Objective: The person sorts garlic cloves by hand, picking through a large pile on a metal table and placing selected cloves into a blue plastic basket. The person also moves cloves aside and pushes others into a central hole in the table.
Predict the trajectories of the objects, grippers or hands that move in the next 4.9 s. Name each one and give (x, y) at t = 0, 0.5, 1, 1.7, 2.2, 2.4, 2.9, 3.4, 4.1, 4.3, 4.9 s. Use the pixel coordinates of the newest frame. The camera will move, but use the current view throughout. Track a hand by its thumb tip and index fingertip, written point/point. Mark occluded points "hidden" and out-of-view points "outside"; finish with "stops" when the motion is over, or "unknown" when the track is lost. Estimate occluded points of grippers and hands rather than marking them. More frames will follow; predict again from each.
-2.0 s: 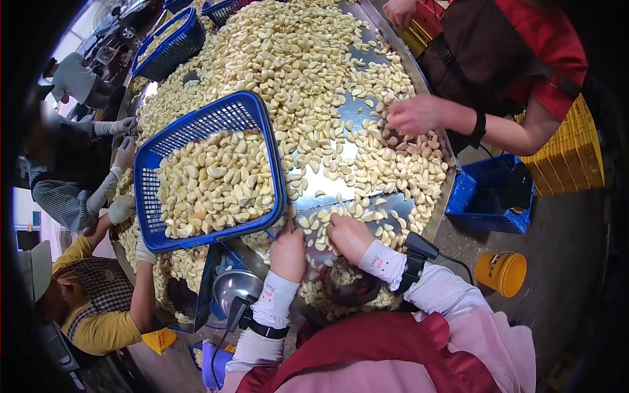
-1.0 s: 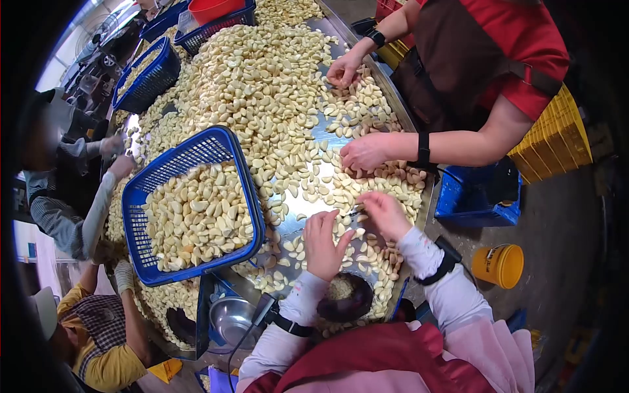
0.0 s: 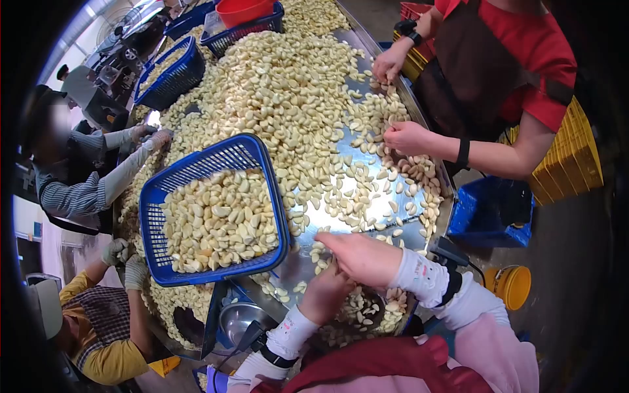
peeled garlic clove: hidden hidden hidden hidden (360, 271) (377, 274) hidden hidden hidden hidden hidden
peeled garlic clove: hidden hidden hidden hidden hidden hidden hidden hidden hidden (363, 238) (403, 280)
left hand: (350, 299)/(357, 279) (330, 278)/(322, 250) (336, 268)/(314, 236) (319, 245)/(321, 238) (356, 277)/(356, 267) (370, 276)/(373, 268) (312, 244)/(310, 241) (332, 229)/(330, 224) (337, 218)/(336, 213) (356, 240)/(358, 241) (400, 270)/(399, 282)
right hand: (338, 260)/(318, 243) (264, 100)/(259, 88) (329, 233)/(317, 194) (329, 240)/(329, 238) (363, 275)/(370, 276) (382, 279)/(385, 285) (366, 213)/(365, 213) (341, 234)/(340, 233) (362, 225)/(357, 223) (369, 248)/(368, 237) (410, 288)/(412, 295)

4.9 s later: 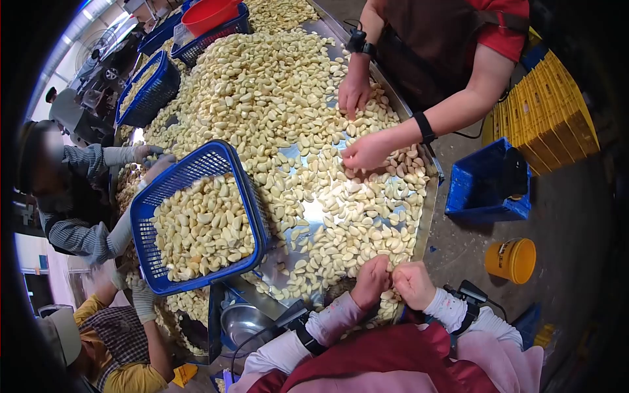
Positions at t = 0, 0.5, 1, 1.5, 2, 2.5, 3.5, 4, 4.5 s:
peeled garlic clove: (390, 267) (344, 250) hidden hidden hidden hidden hidden hidden hidden
left hand: (386, 257)/(387, 269) (341, 253)/(340, 247) (369, 231)/(361, 229) (379, 223)/(379, 220) (383, 237)/(384, 241) (390, 251)/(387, 224) (383, 285)/(379, 260) (311, 300)/(291, 273) (333, 253)/(320, 221)
right hand: (397, 275)/(402, 282) (352, 250)/(354, 243) (458, 209)/(443, 213) (402, 221)/(400, 220) (386, 234)/(393, 240) (376, 180)/(377, 177) (184, 217)/(177, 184) (370, 261)/(366, 215) (357, 243)/(344, 198)

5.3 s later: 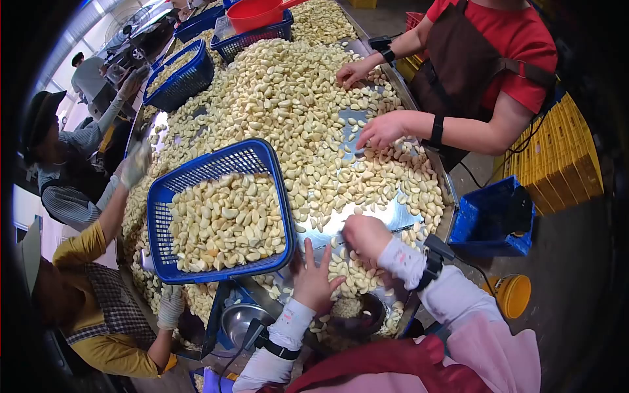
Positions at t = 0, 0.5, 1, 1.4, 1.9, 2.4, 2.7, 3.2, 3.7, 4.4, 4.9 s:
peeled garlic clove: hidden hidden hidden hidden hidden hidden hidden hidden hidden (347, 228) (371, 275)
left hand: (344, 278)/(327, 247) (351, 223)/(340, 196) (378, 268)/(375, 244) unknown
right hand: (345, 238)/(346, 228) (348, 195)/(347, 193) (259, 183)/(250, 165) (349, 167)/(345, 163) (357, 185)/(357, 184) (260, 140)/(256, 128) (252, 154)/(251, 150) (343, 218)/(338, 187) (304, 232)/(303, 229) (356, 221)/(346, 215) (366, 263)/(372, 273)

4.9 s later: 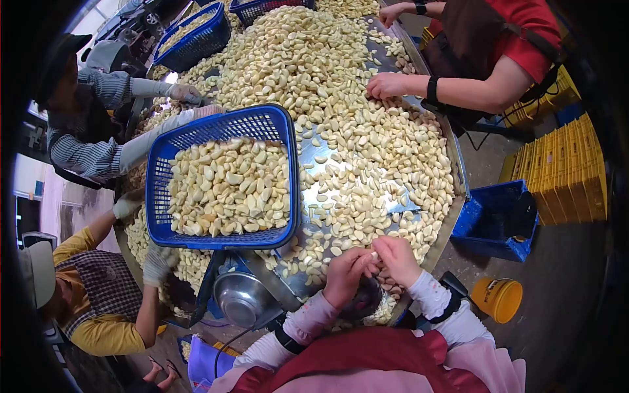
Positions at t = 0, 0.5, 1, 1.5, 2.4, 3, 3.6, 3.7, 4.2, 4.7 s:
left hand: (370, 259)/(374, 256) (366, 230)/(368, 222) (374, 250)/(380, 233) (321, 256)/(311, 234) (292, 269)/(285, 267) (333, 316)/(343, 294) (354, 227)/(342, 202) (343, 217)/(336, 193) (375, 252)/(373, 226) (323, 277)/(307, 243)
right hand: (371, 242)/(376, 254) (452, 227)/(451, 223) (387, 245)/(392, 247) (424, 237)/(418, 239) (326, 200)/(324, 167) (390, 300)/(372, 269) (324, 171)/(327, 168) (324, 174)/(328, 172) (251, 155)/(250, 143) (375, 245)/(375, 197)

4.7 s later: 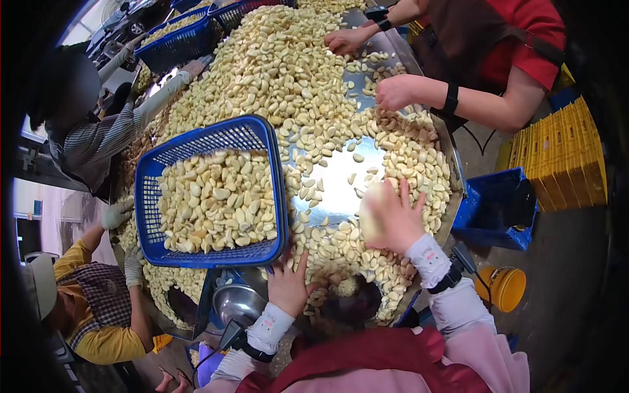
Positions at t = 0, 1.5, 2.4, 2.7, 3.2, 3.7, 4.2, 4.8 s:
left hand: (320, 284)/(301, 251) (308, 267)/(301, 263) (283, 276)/(277, 268) (309, 277)/(311, 257) (363, 260)/(362, 249) (341, 243)/(341, 237) (361, 238)/(363, 222) (367, 267)/(373, 255)
right hand: (371, 250)/(368, 200) (300, 249)/(299, 244) (327, 262)/(327, 257) (321, 273)/(317, 267) (426, 257)/(419, 273) (368, 197)/(364, 189) (371, 236)/(371, 227) (371, 262)/(365, 265)

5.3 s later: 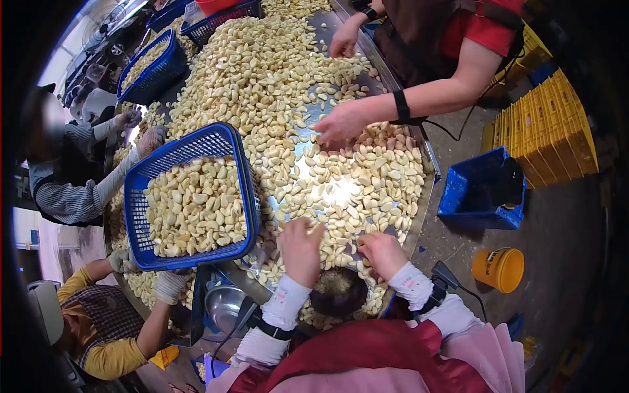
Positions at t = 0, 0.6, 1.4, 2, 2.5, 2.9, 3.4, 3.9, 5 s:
peeled garlic clove: hidden hidden hidden hidden (346, 263) (317, 237) hidden hidden hidden
left hand: (314, 239)/(318, 225) (351, 258)/(357, 243) (308, 249)/(305, 248) (301, 285)/(300, 283) (344, 267)/(344, 257) (303, 231)/(303, 222) (300, 210)/(298, 201) (304, 220)/(312, 210) (354, 278)/(354, 251)
right hand: (359, 251)/(360, 246) (361, 254)/(354, 253) (424, 226)/(421, 222) (333, 263)/(333, 259) (339, 246)/(335, 253) (317, 226)/(315, 234) (328, 178)/(329, 178) (206, 198)/(204, 183) (321, 196)/(323, 194)

